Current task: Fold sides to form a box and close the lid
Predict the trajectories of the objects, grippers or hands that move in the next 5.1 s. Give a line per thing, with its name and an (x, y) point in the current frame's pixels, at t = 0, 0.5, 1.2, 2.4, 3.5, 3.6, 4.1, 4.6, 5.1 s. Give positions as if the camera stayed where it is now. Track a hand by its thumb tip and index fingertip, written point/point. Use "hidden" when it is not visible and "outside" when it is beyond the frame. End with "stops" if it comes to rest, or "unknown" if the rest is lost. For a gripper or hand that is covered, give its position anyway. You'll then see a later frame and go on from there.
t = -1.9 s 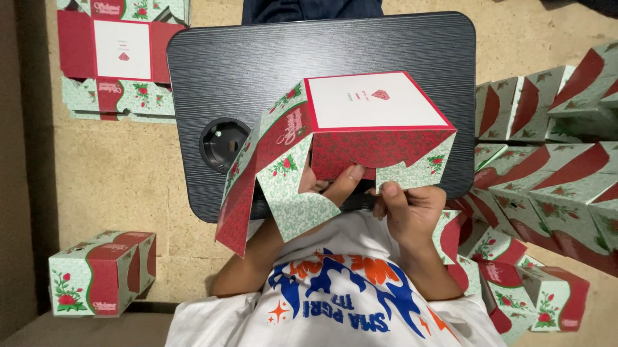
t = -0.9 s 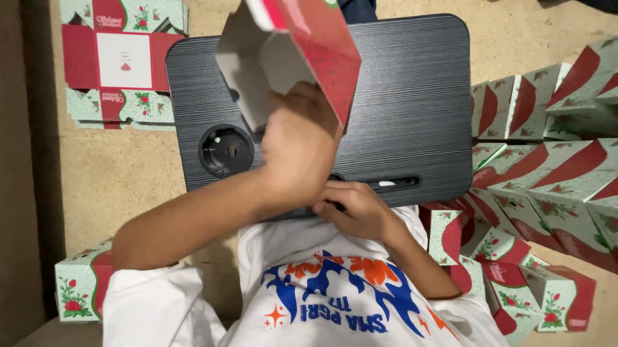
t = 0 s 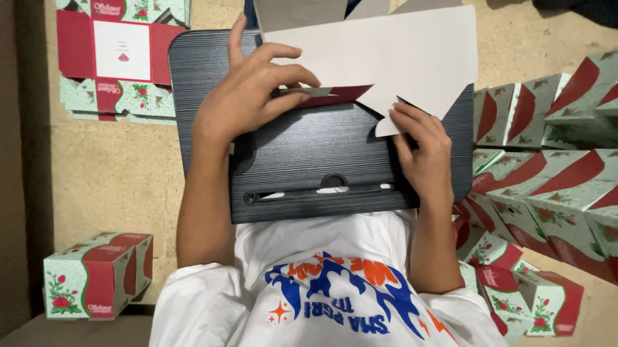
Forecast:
red and green floral cardboard box: (367, 58) (385, 59) (396, 51) (390, 59) (393, 39) (398, 46) (410, 41) (418, 43) (393, 44)
left hand: (308, 95)/(316, 86) (324, 92)/(334, 77) (335, 109)/(355, 102) (331, 7)/(357, 22) (362, 77)/(377, 75) (362, 82)/(375, 81) (379, 89)/(391, 84) (381, 89)/(396, 93) (370, 76)/(364, 47)
right hand: (397, 131)/(390, 112) (447, 91)/(478, 66) (394, 107)/(399, 98) (351, 160)/(389, 125) (448, 80)/(438, 95) (443, 88)/(438, 101) (429, 90)/(415, 111) (400, 84)/(375, 109) (293, 213)/(318, 213)

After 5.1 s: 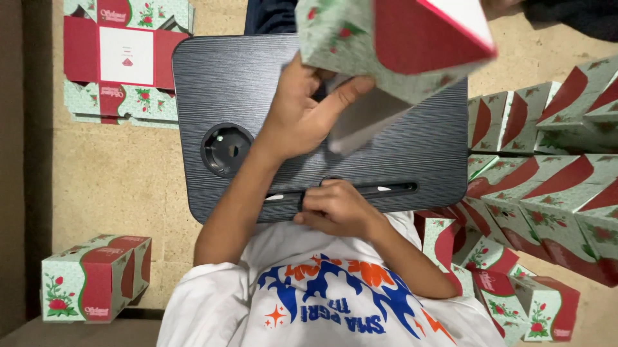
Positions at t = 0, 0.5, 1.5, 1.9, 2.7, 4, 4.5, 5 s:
red and green floral cardboard box: (391, 53) (348, 60) (347, 71) (351, 71) stops
left hand: (369, 83)/(364, 56) (302, 83)/(306, 83) (308, 51)/(312, 23) (312, 58)/(319, 36) (306, 62)/(319, 37) (311, 66)/(318, 41) (312, 67)/(318, 42) (306, 67)/(318, 42)
right hand: (294, 217)/(319, 217) (302, 208)/(325, 213) (407, 72)/(407, 35) (406, 71)/(406, 41) (408, 83)/(405, 46) (407, 80)/(401, 45) (402, 79)/(403, 45) (408, 82)/(402, 45)

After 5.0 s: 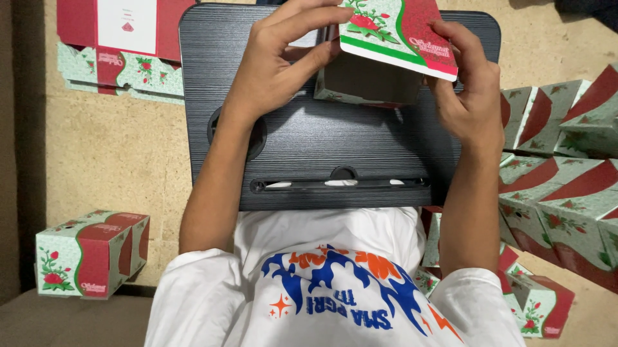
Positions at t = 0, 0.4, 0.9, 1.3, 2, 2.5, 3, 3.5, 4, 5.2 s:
left hand: (332, 43)/(350, 15) (330, 47)/(350, 18) (326, 47)/(349, 25) (316, 44)/(344, 22) (320, 44)/outside (307, 43)/(331, 5) (322, 54)/outside (337, 46)/outside (345, 49)/(330, 25) (339, 77)/(326, 56)
right hand: (438, 68)/(438, 26) (437, 68)/(440, 26) (431, 66)/(436, 28) (429, 66)/(434, 29) (420, 78)/(424, 38) (422, 80)/(426, 38) (430, 82)/(429, 33) (434, 83)/(429, 31) (429, 70)/(432, 28) (429, 68)/(435, 25)

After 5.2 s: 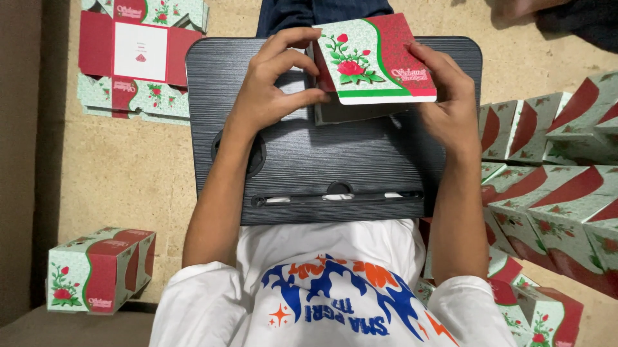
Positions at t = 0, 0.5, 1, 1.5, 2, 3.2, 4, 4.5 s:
red and green floral cardboard box: (371, 67) (370, 71) (370, 71) (368, 71) (370, 69) (394, 88) (398, 88) (400, 84)
left hand: (329, 94)/(316, 76) (331, 92)/(324, 49) (332, 93)/(324, 52) (331, 97)/(323, 53) (331, 159)/(313, 31) (364, 158)/(350, 75) (364, 155)/(346, 85) (365, 148)/(347, 84)
right hand: (411, 84)/(413, 46) (410, 83)/(413, 46) (412, 82)/(412, 47) (406, 81)/(412, 47) (405, 89)/(415, 42) (357, 126)/(369, 103) (364, 121)/(383, 96) (364, 116)/(384, 89)

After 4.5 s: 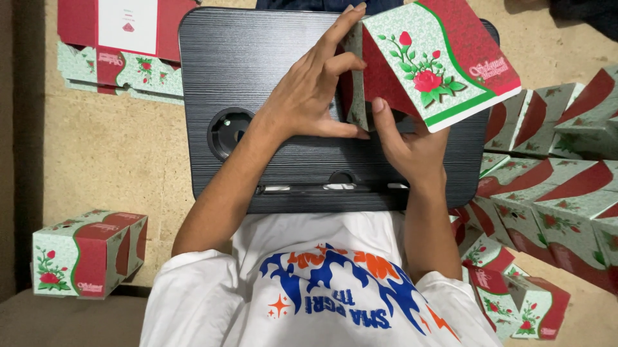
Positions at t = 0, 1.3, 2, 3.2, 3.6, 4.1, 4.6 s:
red and green floral cardboard box: (420, 67) (424, 71) (426, 79) stops
left hand: (376, 136)/(362, 66) (380, 130)/(356, 77) (384, 131)/(355, 83) (377, 145)/(368, 83) stops
right hand: (379, 102)/(403, 73) (378, 102)/(396, 77) (365, 121)/(381, 80) (376, 111)/(386, 72) (378, 110)/(384, 78) (377, 113)/(388, 75) (380, 113)/(390, 78)

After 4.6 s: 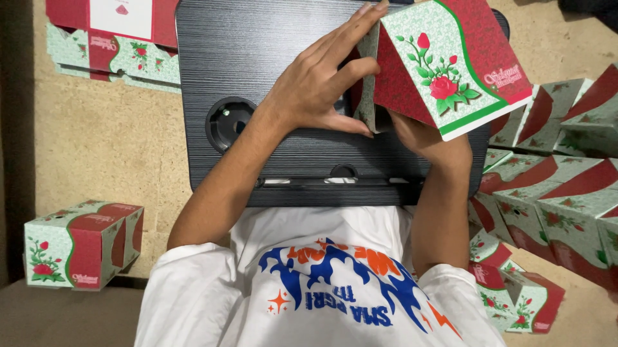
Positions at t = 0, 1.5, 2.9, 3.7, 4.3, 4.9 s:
red and green floral cardboard box: (436, 70) (433, 64) (424, 45) (406, 36) stops
left hand: (381, 139)/(375, 72) (382, 100)/(395, 58) (360, 73)/(372, 30) (361, 79)/(384, 31) (359, 71)/(384, 50) (371, 54)/(377, 1)
right hand: (386, 104)/(398, 67) (377, 94)/(392, 48) (499, 66)/(482, 7) (438, 78)/(452, 39) (429, 80)/(423, 56) (421, 68)/(442, 14)

